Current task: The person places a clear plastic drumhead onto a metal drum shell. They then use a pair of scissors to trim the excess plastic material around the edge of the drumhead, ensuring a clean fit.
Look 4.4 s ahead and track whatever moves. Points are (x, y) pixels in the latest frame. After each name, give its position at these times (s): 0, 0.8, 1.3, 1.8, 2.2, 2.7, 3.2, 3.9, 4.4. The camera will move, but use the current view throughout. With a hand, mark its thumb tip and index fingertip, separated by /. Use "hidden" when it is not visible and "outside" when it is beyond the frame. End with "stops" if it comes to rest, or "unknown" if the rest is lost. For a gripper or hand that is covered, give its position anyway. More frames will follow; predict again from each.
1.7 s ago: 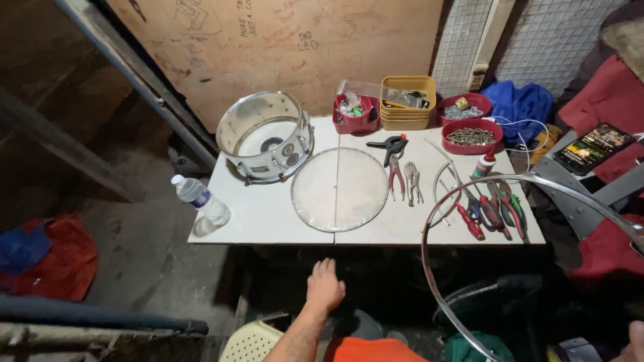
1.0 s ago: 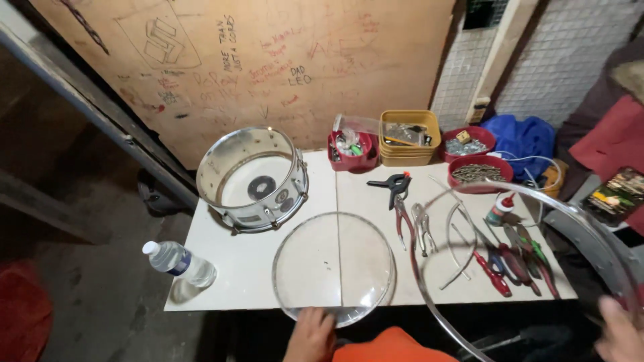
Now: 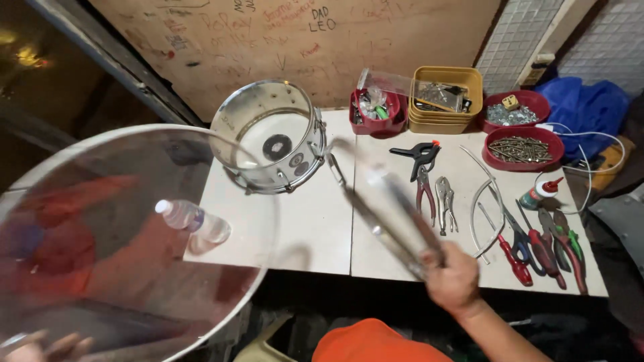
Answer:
clear plastic drumhead: (126, 246) (242, 273) (353, 242) (357, 234) (356, 231) (356, 230) (357, 227) (356, 222) (359, 226)
chrome drum hoop: (384, 209) (363, 238) (362, 235) (359, 235) (358, 233) (359, 232) (360, 230) (359, 223) (361, 229)
left hand: (69, 322)/(110, 324) (156, 325)/(159, 325) (284, 243)/(284, 242) (296, 234)/(299, 229) (298, 229)/(298, 229) (298, 227)/(297, 222) (305, 255)/(303, 258) (303, 247)/(301, 245) (308, 255)/(308, 253)
right hand: (427, 255)/(428, 256) (377, 297)/(377, 292) (408, 262)/(411, 254) (410, 264)/(412, 258) (407, 263)/(422, 259) (408, 260)/(421, 256) (408, 262)/(418, 262) (409, 252)/(418, 251) (408, 257)/(423, 254)

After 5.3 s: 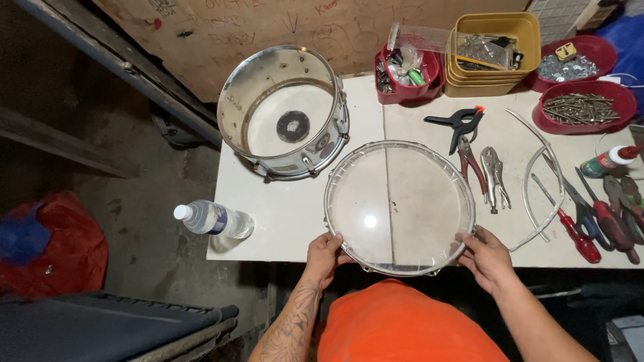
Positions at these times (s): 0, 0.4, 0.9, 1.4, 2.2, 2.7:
clear plastic drumhead: (399, 208) (399, 208) (396, 211) (398, 206) (388, 187) (395, 194)
chrome drum hoop: (399, 208) (399, 208) (396, 212) (398, 207) (415, 205) (415, 214)
left hand: (340, 235)/(341, 236) (351, 250)/(341, 236) (347, 252)/(343, 241) (337, 241)/(340, 240) (344, 236)/(343, 236) (351, 227)/(347, 231)
right hand: (463, 234)/(474, 228) (461, 235)/(473, 228) (455, 242)/(460, 235) (466, 231)/(457, 224) (473, 216)/(479, 212) (462, 243)/(481, 225)

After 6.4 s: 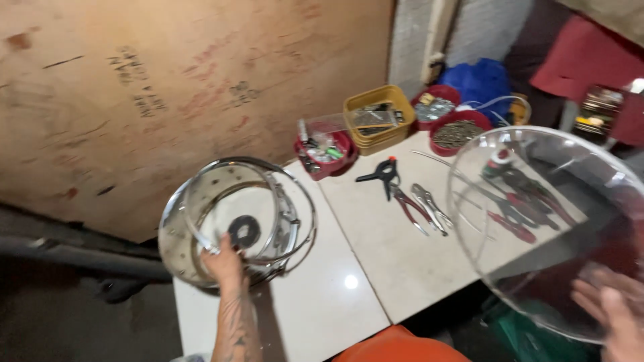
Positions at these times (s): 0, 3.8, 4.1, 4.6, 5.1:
clear plastic drumhead: (558, 233) (414, 254) (424, 250) (413, 251) (413, 251)
dark-handled scissors: (502, 205) (513, 203) (445, 234) (392, 271) (374, 298)
left hand: (225, 234)/(218, 234) (402, 305)/(398, 308) (448, 267)/(436, 247) (403, 295)/(407, 287) (396, 331)/(393, 310)
right hand: (611, 292)/(606, 278) (526, 204)/(527, 208) (470, 257)/(466, 262) (426, 314)/(426, 307) (417, 335)/(407, 326)

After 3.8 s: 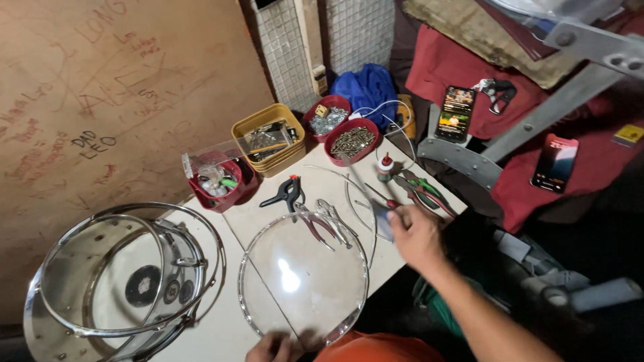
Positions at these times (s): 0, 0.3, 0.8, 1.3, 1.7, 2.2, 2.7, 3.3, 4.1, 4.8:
clear plastic drumhead: (303, 282) (296, 284) (294, 282) (294, 282) (299, 281) (303, 278) (302, 278) (287, 288) (286, 285) (286, 298)
dark-handled scissors: (380, 216) (309, 266) (268, 313) (253, 345) outside outside outside outside (231, 358) (280, 341)
left hand: (292, 340)/(291, 342) (319, 298)/(311, 276) (286, 333)/(292, 321) outside/(282, 348) outside outside outside outside (268, 352)/(263, 357) outside/(269, 336)
right hand: (392, 215)/(395, 218) (333, 286)/(334, 290) (296, 356)/(297, 348) outside (336, 342)/(326, 326) (357, 327)/(340, 309) (349, 324)/(340, 325) (328, 331)/(324, 330) (308, 355)/(298, 317) (302, 353)/(298, 346)

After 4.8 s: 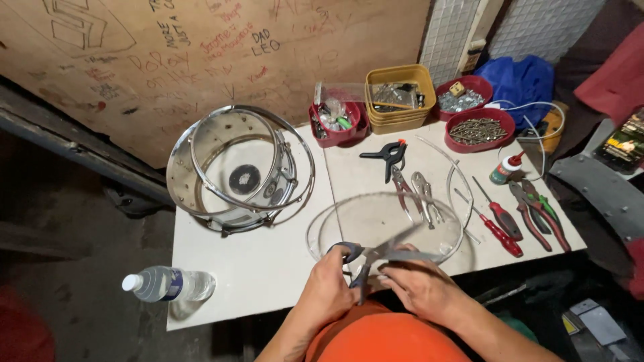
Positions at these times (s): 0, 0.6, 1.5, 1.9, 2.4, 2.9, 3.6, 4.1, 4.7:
clear plastic drumhead: (384, 229) (384, 234) (387, 239) (390, 238) (380, 234) (385, 243) (378, 248) (372, 252) (367, 246)
dark-handled scissors: (372, 257) (379, 265) (293, 264) (288, 258) stops
left hand: (370, 285)/(357, 252) (380, 281)/(362, 263) (305, 291)/(288, 287) (344, 272)/(324, 244) (377, 292)/(378, 288) (378, 280)/(379, 275) (375, 302)/(378, 295) (373, 313)/(369, 292) (377, 308)/(363, 301)
right hand: (382, 279)/(379, 272) (414, 274)/(414, 266) (408, 292)/(404, 286) (402, 291)/(396, 284) (400, 291)/(395, 284) (412, 280)/(413, 274) (392, 298)/(388, 279) (402, 294)/(395, 288) (392, 292)/(388, 281)

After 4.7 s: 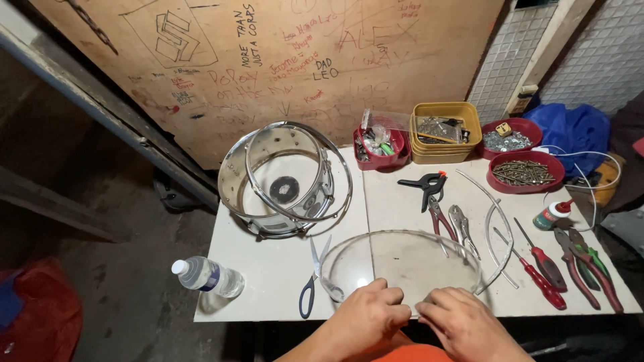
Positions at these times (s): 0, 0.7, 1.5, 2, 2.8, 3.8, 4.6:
left hand: (406, 334)/(393, 324) (413, 334)/(399, 328) (393, 286)/(386, 286) (376, 306)/(371, 290) (372, 316)/(375, 296) (401, 311)/(398, 288) (400, 290)/(400, 295)
right hand: (420, 322)/(418, 310) (417, 325)/(417, 312) (431, 281)/(430, 266) (427, 298)/(429, 278) (427, 295)/(425, 289) (423, 295)/(414, 289) (417, 288)/(412, 279)

